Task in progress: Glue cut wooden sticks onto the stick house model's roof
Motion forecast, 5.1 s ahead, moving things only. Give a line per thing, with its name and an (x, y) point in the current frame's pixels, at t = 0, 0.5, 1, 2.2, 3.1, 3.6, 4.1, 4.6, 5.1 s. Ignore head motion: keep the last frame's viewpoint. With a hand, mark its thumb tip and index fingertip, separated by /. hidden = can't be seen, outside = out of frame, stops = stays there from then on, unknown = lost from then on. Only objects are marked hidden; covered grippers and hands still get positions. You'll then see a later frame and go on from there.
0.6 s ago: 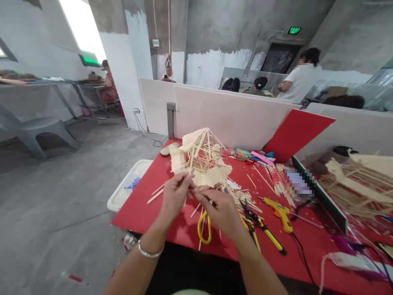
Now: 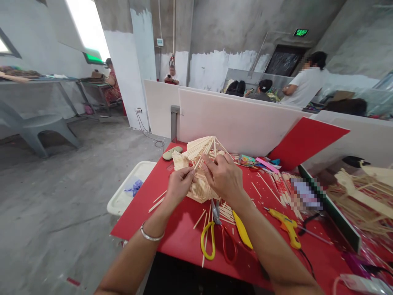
black and yellow pliers: (267, 248) (267, 248) (267, 248) (267, 248) (262, 239) (287, 259) (261, 263) (256, 260) (257, 263)
thin wooden stick: (198, 162) (200, 161) (200, 161) (199, 162) (239, 216) (253, 218) (277, 240) (280, 248) (285, 254)
left hand: (196, 171)/(197, 178) (199, 169)/(198, 177) (200, 168)/(200, 173) (198, 168)/(199, 177) (235, 229)/(234, 231) (248, 230)/(246, 235) (265, 256)/(264, 266) (265, 263)/(265, 274) (273, 275)/(267, 286)
right hand: (205, 167)/(203, 154) (206, 162)/(205, 151) (206, 162)/(205, 152) (208, 163)/(206, 153) (264, 259)/(278, 242) (294, 281)/(265, 251) outside/(271, 258) outside/(268, 260) outside/(266, 264)

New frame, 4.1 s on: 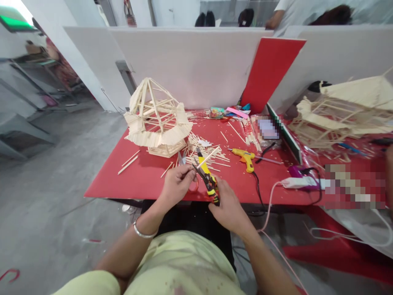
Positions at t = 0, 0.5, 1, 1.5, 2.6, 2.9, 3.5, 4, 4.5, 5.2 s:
scissors with yellow and red handles: (186, 172) (186, 172) (186, 172) (186, 172) (186, 172) (186, 172) (186, 172) (186, 172) (181, 175) (188, 194)
black and yellow pliers: (208, 184) (206, 184) (207, 186) (206, 192) (207, 197) (223, 171) (220, 171) stops
yellow hot glue gun: (246, 157) (246, 157) (246, 157) (246, 157) (246, 157) (246, 157) (247, 156) (238, 158) (236, 161) (236, 161)
thin wooden stick: (208, 158) (207, 163) (209, 165) (206, 174) (185, 155) (186, 165) (127, 137) (128, 143) (145, 172) (155, 171)
left hand: (195, 171)/(197, 179) (193, 175)/(195, 184) (196, 181)/(194, 190) (192, 187)/(194, 193) (188, 162)/(189, 160) (189, 168)/(193, 164) (130, 148)/(133, 147) (132, 150)/(133, 152) (153, 171)/(154, 172) (160, 169)/(162, 172)
right hand: (214, 202)/(211, 176) (212, 203)/(210, 179) (213, 204)/(207, 181) (215, 211)/(208, 183) (215, 224)/(197, 204) (219, 182)/(234, 171) (245, 162)/(248, 161) (238, 163)/(246, 158) (177, 182)/(185, 167) (174, 198)/(182, 180)

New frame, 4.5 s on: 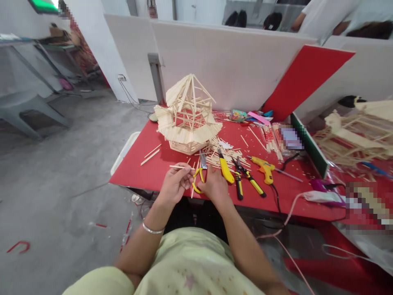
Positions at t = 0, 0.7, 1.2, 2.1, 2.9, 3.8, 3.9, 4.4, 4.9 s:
scissors with yellow and red handles: (202, 174) (214, 194) (209, 194) (210, 193) (210, 172) stops
yellow hot glue gun: (265, 168) (265, 168) (265, 168) (265, 168) (265, 168) (251, 90) (248, 70) (194, 63) (187, 67)
thin wooden stick: (181, 167) (188, 167) (192, 171) (191, 173) (193, 160) (169, 101) (171, 100) stops
left hand: (191, 168)/(189, 169) (194, 166)/(194, 169) (196, 170)/(194, 173) (195, 171)/(193, 174) (199, 167)/(198, 166) (170, 107)/(171, 112) (171, 105)/(172, 112) (173, 105)/(173, 110) (173, 103)/(176, 112)
right hand: (202, 181)/(209, 166) (204, 197)/(211, 179) (204, 194)/(208, 180) (205, 195)/(209, 181) (223, 175)/(223, 168) unknown

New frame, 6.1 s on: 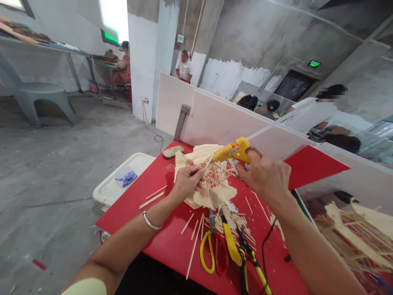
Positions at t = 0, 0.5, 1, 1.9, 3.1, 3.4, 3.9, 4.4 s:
yellow hot glue gun: (235, 152) (240, 149) (233, 151) (241, 144) stops
right hand: (241, 161)/(247, 151) (245, 159)/(253, 152) (240, 161)/(245, 152) (248, 154)/(256, 148) stops

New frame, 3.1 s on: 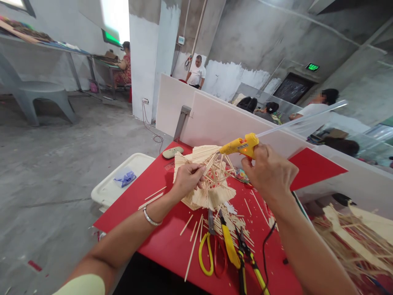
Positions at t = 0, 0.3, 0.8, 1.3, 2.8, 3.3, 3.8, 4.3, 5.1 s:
yellow hot glue gun: (243, 145) (242, 145) (242, 145) (242, 145) (242, 159) (267, 229) (280, 256) (276, 246) (276, 253)
thin wooden stick: (210, 161) (210, 162) (210, 162) (210, 162) (208, 165) (237, 222) (243, 248) (239, 241) (228, 229)
left hand: (206, 168)/(206, 174) (206, 167)/(206, 174) (207, 167)/(206, 174) (207, 168)/(206, 174) (202, 175)/(200, 183) (227, 228)/(228, 218) (238, 253)/(245, 255) (240, 245)/(241, 243) (222, 236)/(224, 231)
right hand: (249, 155)/(256, 149) (247, 155)/(255, 150) (248, 156)/(255, 148) (248, 156)/(254, 149) (245, 170)/(250, 164) (268, 246)/(265, 242) (276, 266)/(271, 263) (278, 256)/(277, 253) (256, 263)/(253, 259)

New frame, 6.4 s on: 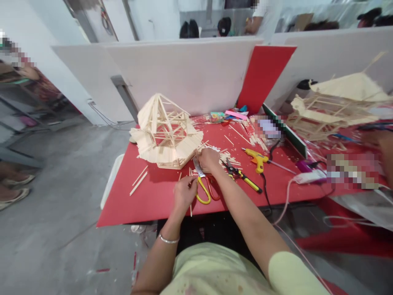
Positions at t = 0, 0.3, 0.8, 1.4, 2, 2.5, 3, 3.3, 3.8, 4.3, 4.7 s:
thin wooden stick: hidden hidden (189, 179) (186, 175) (181, 173) (181, 173) (177, 174) (180, 177) (198, 172) (205, 163) (198, 161)
short wooden stick: hidden (204, 150) (197, 169) (187, 168) (183, 165) (182, 166) (179, 166) (181, 168) (222, 164) hidden hidden
short wooden stick: (229, 140) (229, 140) (229, 140) (229, 140) (229, 140) (229, 140) (229, 140) (229, 140) (229, 140) (227, 137) (219, 151)
left hand: (196, 181)/(198, 180) (191, 181)/(195, 182) (193, 183)/(193, 186) (185, 187)/(189, 191) (178, 185)/(184, 185) (180, 185)/(185, 188) (177, 188)/(181, 188) (182, 190)/(185, 189) (199, 182)/(200, 184) (205, 171)/(206, 172) (201, 172)/(204, 171)
right hand: (200, 155)/(203, 155) (204, 150)/(205, 153) (195, 171)/(197, 170) (185, 180)/(186, 174) (181, 177)/(181, 174) (181, 178)/(180, 173) (177, 177)/(178, 164) (181, 181)/(182, 164) (225, 166)/(222, 165) (227, 139)/(230, 136) (214, 160)/(211, 164)

